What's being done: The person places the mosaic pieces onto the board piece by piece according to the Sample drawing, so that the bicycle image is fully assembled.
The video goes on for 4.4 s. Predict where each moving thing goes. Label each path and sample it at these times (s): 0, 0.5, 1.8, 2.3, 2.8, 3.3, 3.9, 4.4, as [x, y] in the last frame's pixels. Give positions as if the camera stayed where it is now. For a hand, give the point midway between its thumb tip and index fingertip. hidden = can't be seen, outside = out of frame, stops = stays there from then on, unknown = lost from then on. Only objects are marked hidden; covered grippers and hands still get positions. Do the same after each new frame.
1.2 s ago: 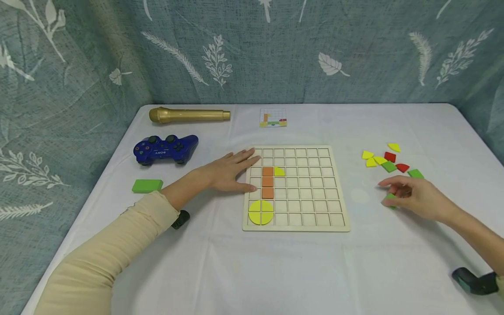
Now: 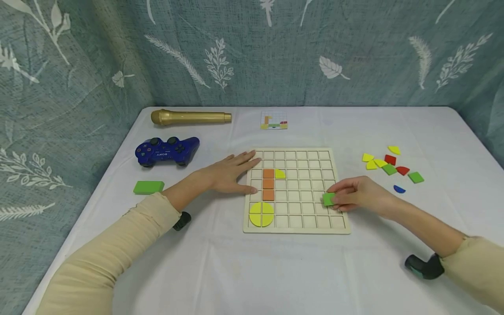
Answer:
green square tile: [329, 199] [303, 204] [281, 208] stops
right hand: [317, 195] [293, 201] [276, 198] [318, 173] [365, 156] [396, 152] [403, 160] [396, 170]

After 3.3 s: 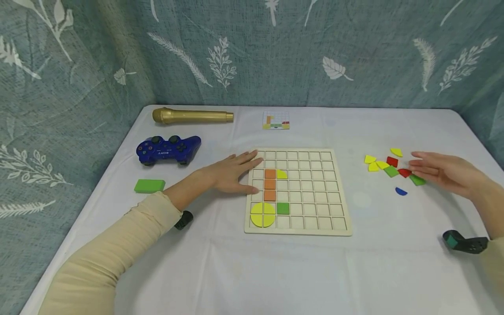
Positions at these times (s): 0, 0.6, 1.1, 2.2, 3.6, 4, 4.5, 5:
green square tile: [417, 180] [417, 180] [417, 180] [409, 174] [312, 208] [300, 208] [296, 209] [296, 209]
right hand: [399, 153] [406, 162] [398, 172] [393, 169] [300, 202] [290, 204] [287, 202] [309, 186]

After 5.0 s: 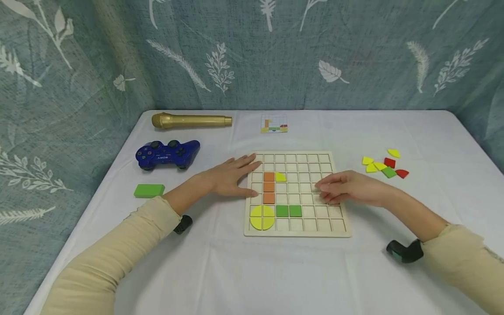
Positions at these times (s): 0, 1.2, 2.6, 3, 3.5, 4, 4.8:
green square tile: [389, 172] [389, 172] [384, 177] [378, 175] [355, 188] [333, 199] [309, 210]
right hand: [307, 187] [381, 155] [364, 173] [361, 172] [341, 183] [321, 194] [298, 206]

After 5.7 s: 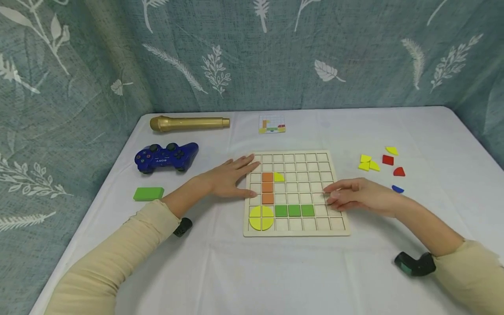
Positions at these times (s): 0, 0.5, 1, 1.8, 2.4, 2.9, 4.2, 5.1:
blue semicircle tile: [398, 189] [398, 189] [398, 189] [392, 184] [392, 183] [370, 185] [303, 226] [298, 225]
right hand: [316, 193] [363, 175] [381, 185] [373, 179] [372, 180] [353, 185] [296, 227] [295, 224]

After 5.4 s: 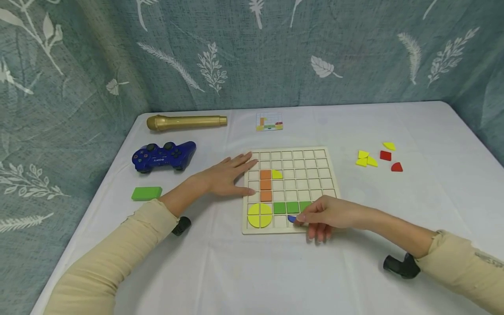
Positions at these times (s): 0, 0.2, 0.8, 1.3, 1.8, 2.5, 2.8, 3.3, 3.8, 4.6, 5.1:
yellow quarter-circle tile: [372, 161] [372, 161] [372, 161] [372, 161] [372, 161] [372, 161] [370, 164] [374, 163] [365, 164] [331, 187] [320, 205]
right hand: [289, 225] [288, 223] [305, 196] [341, 158] [362, 148] [354, 155] [351, 157] [352, 159] [346, 162] [316, 187] [307, 202]

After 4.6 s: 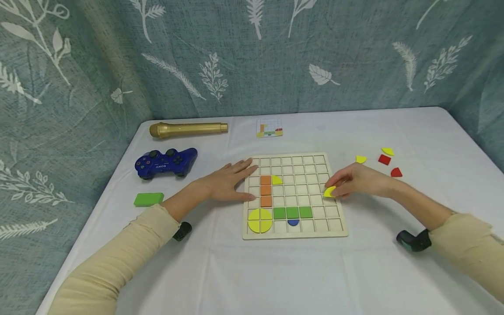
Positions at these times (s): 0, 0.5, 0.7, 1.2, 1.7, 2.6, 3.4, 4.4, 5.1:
yellow quarter-circle tile: [330, 192] [320, 209] stops
right hand: [316, 191] [307, 206] [308, 203] [315, 191] [305, 198] [302, 201] [346, 156] [342, 165] [345, 171]

